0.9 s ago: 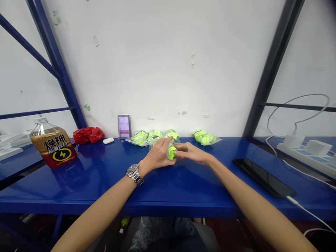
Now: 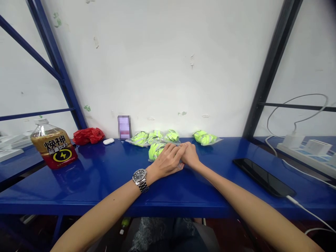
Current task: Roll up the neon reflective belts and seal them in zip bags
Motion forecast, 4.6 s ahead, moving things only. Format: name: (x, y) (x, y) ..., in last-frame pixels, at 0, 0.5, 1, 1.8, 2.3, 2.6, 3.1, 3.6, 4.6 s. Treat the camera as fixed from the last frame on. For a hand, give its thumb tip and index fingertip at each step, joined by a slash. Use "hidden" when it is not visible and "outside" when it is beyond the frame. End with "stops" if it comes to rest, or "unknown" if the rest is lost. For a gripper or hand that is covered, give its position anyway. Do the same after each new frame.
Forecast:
rolled neon reflective belt: (156, 150) (165, 141) (169, 149) (176, 152) (168, 148) (169, 149) stops
clear zip bag: (161, 151) (168, 139) (169, 146) (175, 147) (169, 145) (169, 146) (171, 148) stops
left hand: (183, 161)/(188, 144) (182, 150)/(169, 122) (164, 132)/(165, 134) (163, 138)/(164, 138) (156, 133)/(157, 132) (159, 133)/(160, 129) (156, 134)/(160, 131) (154, 138)/(159, 132) (164, 138)/(166, 133)
right hand: (178, 150)/(181, 155) (179, 142)/(174, 135) (181, 138)/(180, 137) (186, 132)/(184, 134) (191, 131)/(191, 130) (182, 137)/(182, 133) (185, 135)/(184, 139) (184, 136)/(185, 139) (179, 137)/(181, 140)

